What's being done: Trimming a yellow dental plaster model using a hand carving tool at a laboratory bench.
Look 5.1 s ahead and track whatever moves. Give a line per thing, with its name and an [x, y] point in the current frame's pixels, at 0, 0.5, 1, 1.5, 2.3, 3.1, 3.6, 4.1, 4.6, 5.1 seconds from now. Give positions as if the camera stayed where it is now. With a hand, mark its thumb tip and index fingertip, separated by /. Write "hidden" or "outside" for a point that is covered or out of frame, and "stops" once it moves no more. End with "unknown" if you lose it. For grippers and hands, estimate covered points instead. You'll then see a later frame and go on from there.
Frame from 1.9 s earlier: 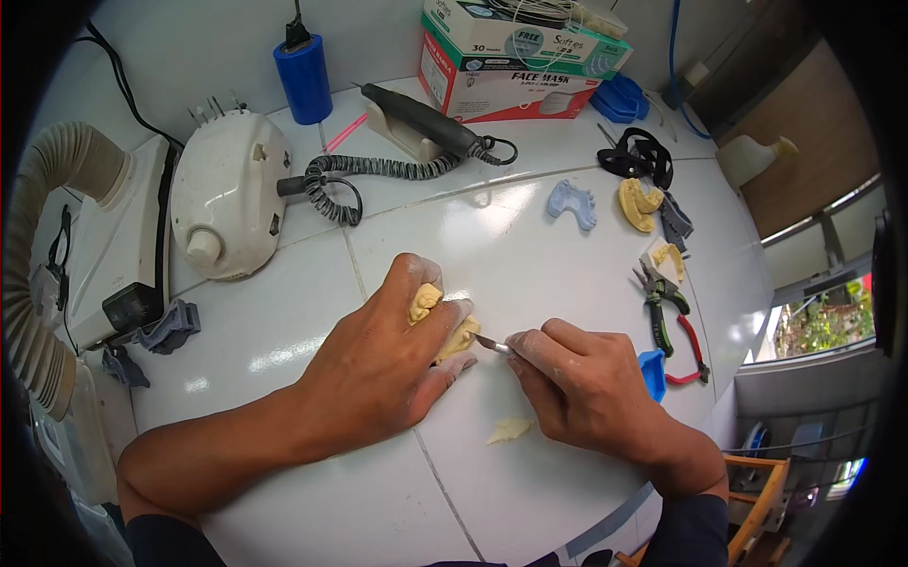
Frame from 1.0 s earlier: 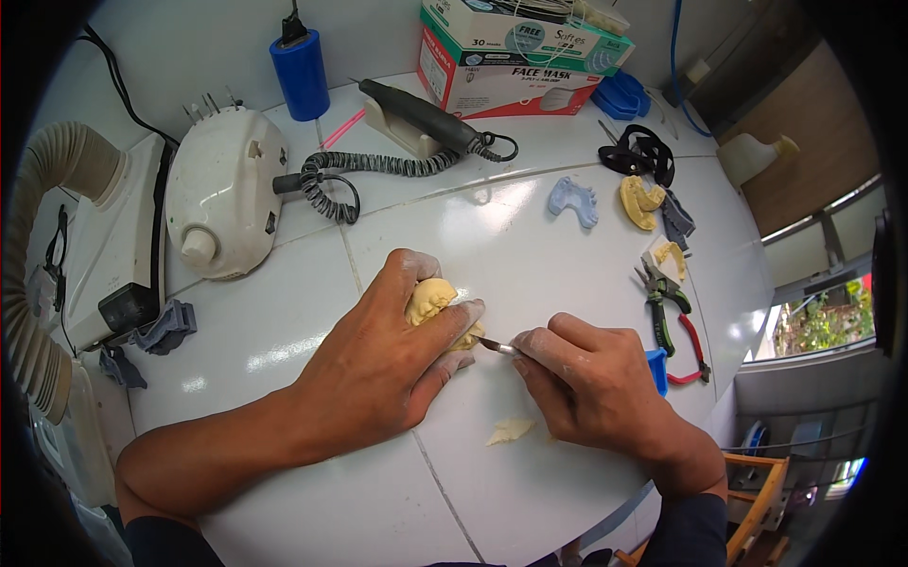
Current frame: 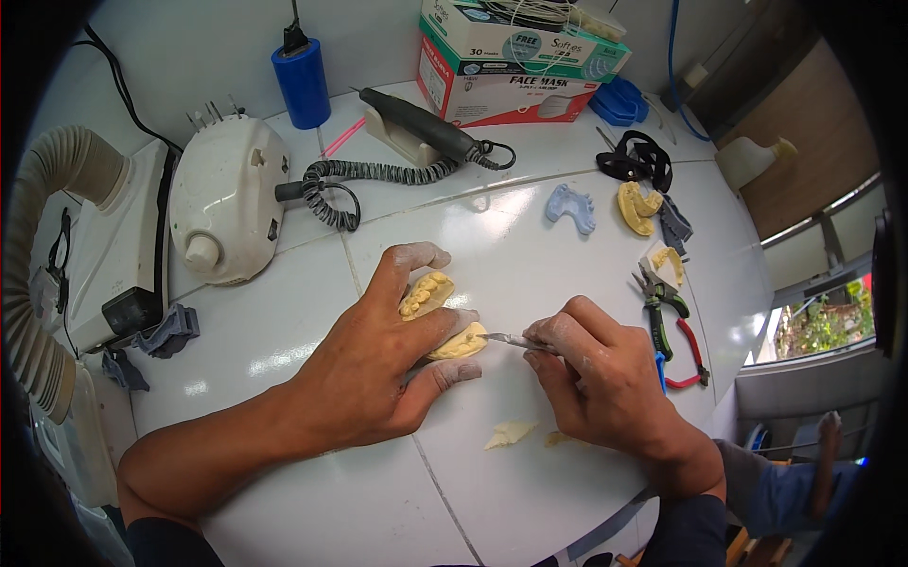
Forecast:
yellow dental plaster model: [441, 316] [445, 322] [441, 326] [441, 328] [440, 325] [439, 326] [438, 327] [440, 325] [441, 331] [442, 339]
metal carving knife: [522, 342] [521, 341] [516, 352] [513, 349] [507, 347] [511, 346] [510, 345] [508, 342] [514, 350] [506, 367]
left hand: [465, 371]/[470, 323] [469, 376]/[463, 327] [466, 390]/[458, 333] [465, 389]/[457, 335] [466, 384]/[453, 336] [462, 386]/[456, 337] [461, 385]/[458, 335] [459, 386]/[458, 336] [456, 389]/[458, 330] [462, 387]/[458, 286]
right hand: [536, 361]/[538, 341] [524, 356]/[524, 334] [529, 364]/[536, 350] [533, 361]/[532, 349] [531, 362]/[523, 351] [537, 354]/[530, 342] [532, 354]/[527, 344] [537, 348]/[525, 339] [536, 355]/[529, 342] [516, 393]/[511, 359]

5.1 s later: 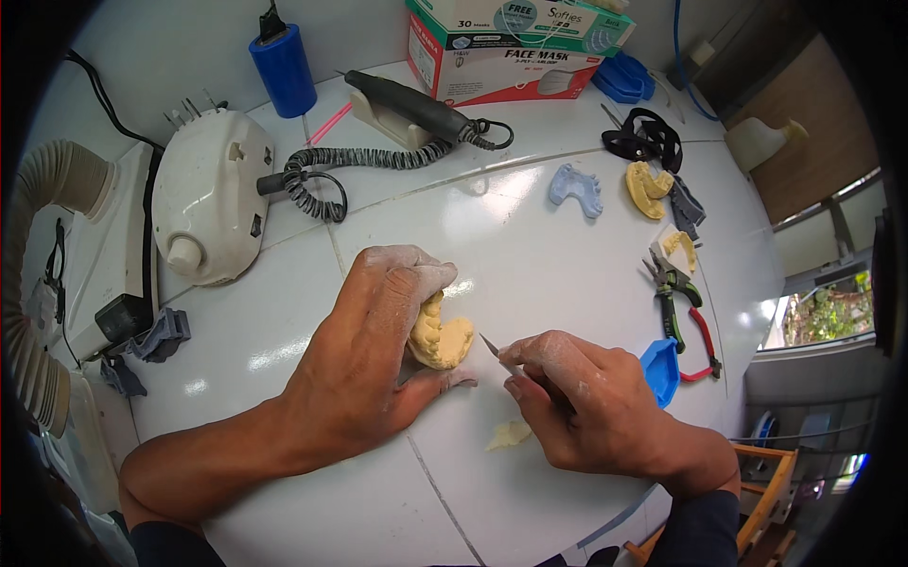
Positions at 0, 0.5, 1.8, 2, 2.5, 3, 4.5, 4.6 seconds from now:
yellow dental plaster model: [438, 335] [453, 348] [448, 348] [447, 348] [447, 349] hidden [444, 343] [444, 342]
left hand: [462, 383]/[453, 278] [464, 402]/[472, 302] [458, 384]/[468, 292] [464, 389]/[465, 296] [464, 392]/[461, 298] unknown
right hand: [518, 389]/[513, 354] [528, 386]/[524, 364] [520, 381]/[529, 376] [521, 380]/[519, 373] [526, 384]/[516, 369] [523, 383]/[515, 367] [519, 385]/[506, 358] [520, 385]/[507, 357]

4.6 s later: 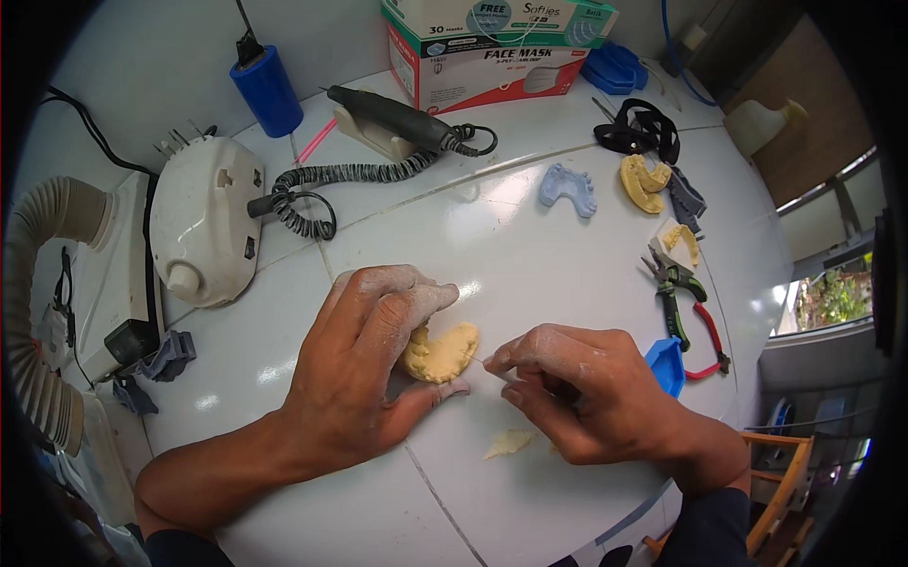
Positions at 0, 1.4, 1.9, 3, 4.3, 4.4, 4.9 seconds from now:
yellow dental plaster model: [438, 352] [443, 319] [443, 324] [436, 337] [448, 348] [448, 347] [456, 342]
metal carving knife: [505, 374] [530, 332] [525, 339] [523, 353] [517, 349] [516, 352] [512, 354]
left hand: [453, 391]/[448, 297] [452, 374]/[447, 246] [454, 380]/[448, 265] [461, 393]/[455, 281] [459, 404]/[480, 293] stops
right hand: [517, 391]/[502, 364] [537, 350]/[540, 326] [531, 358]/[535, 331] [533, 373]/[532, 353] [531, 363]/[540, 349] [535, 364]/[536, 352] [532, 366]/[528, 349]

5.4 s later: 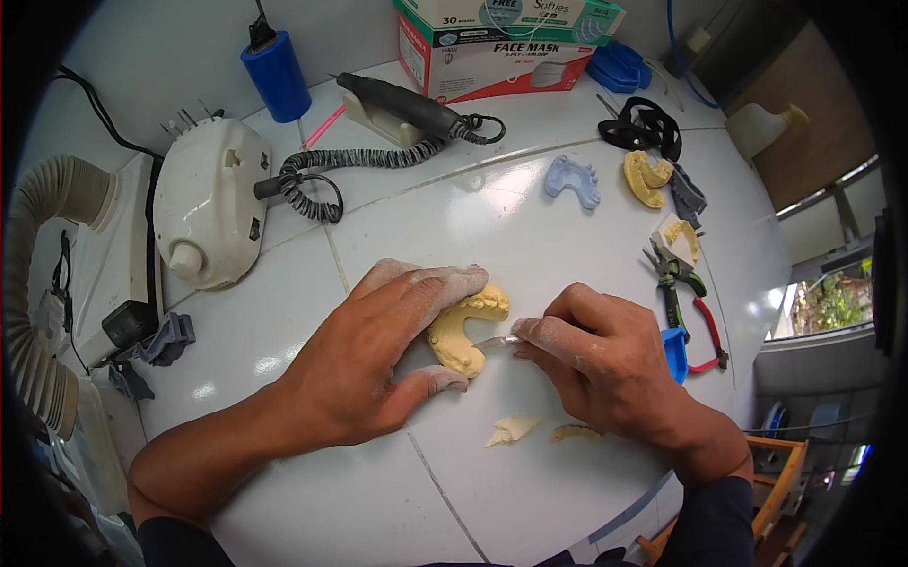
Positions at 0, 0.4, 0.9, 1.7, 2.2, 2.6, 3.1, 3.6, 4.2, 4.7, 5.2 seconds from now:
metal carving knife: [512, 340] [516, 337] [516, 348] [513, 364] [510, 357] [507, 347] [513, 362] [510, 356] [512, 357] [513, 356] [507, 345]
left hand: [453, 384]/[482, 277] [471, 404]/[480, 273] [469, 394]/[480, 291] [468, 403]/[477, 301] stops
right hand: [532, 353]/[528, 337] [532, 351]/[538, 336] [541, 366]/[529, 344] [546, 373]/[528, 358] [544, 373]/[520, 349] [536, 361]/[512, 336] [546, 370]/[527, 352] [545, 367]/[522, 349] [544, 366]/[521, 346] [546, 368]/[525, 349] [535, 355]/[512, 332]

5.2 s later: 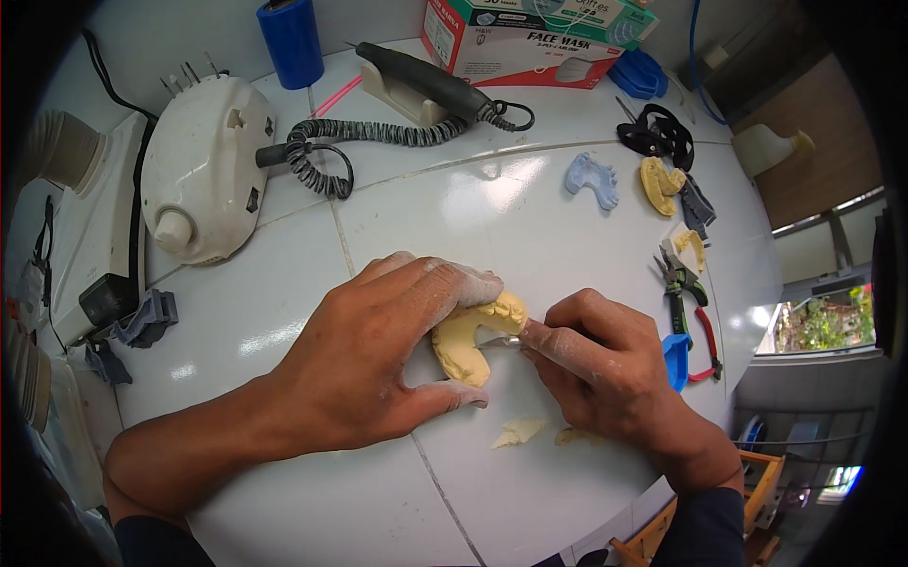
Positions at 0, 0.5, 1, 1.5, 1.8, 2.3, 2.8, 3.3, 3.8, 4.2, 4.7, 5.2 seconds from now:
left hand: [473, 400]/[490, 290] [475, 406]/[492, 292] [476, 404]/[481, 287] [474, 400]/[478, 291] [479, 402]/[507, 261] [476, 401]/[496, 284] [473, 399]/[494, 285] [480, 401]/[494, 285] [477, 403]/[487, 290] [472, 404]/[493, 294] [481, 407]/[494, 289] [484, 417]/[467, 283]

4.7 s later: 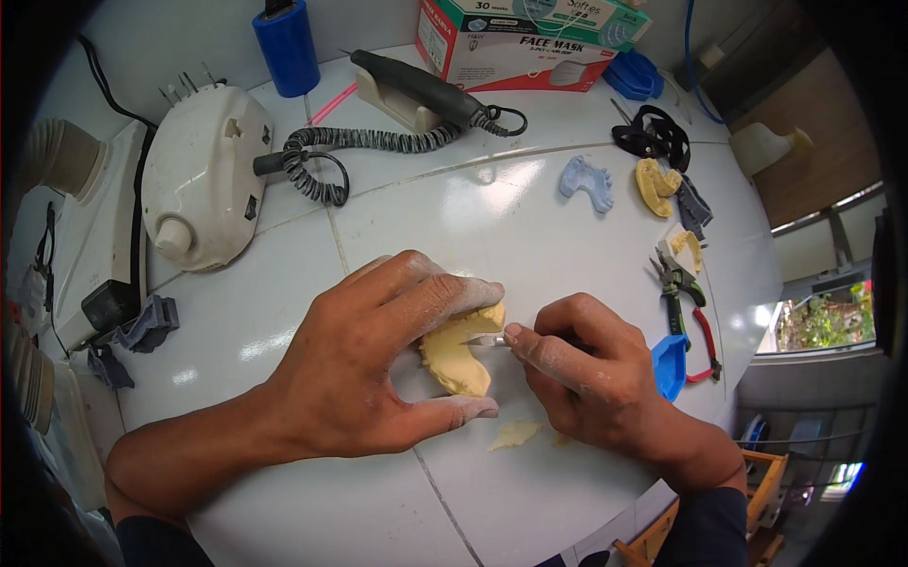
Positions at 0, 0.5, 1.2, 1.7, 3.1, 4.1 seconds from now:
metal carving knife: [498, 340] [501, 340] [505, 336] [518, 329] [516, 336] [512, 334]
left hand: [477, 410]/[488, 293] [480, 420]/[462, 287] [493, 420]/[438, 305] [492, 421]/[455, 291] [486, 421]/[466, 294] [489, 422]/[465, 293]
right hand: [529, 359]/[510, 333] [527, 364]/[509, 333] [525, 363]/[509, 329] [537, 344]/[523, 314] [533, 353]/[516, 321] [530, 349]/[515, 318]

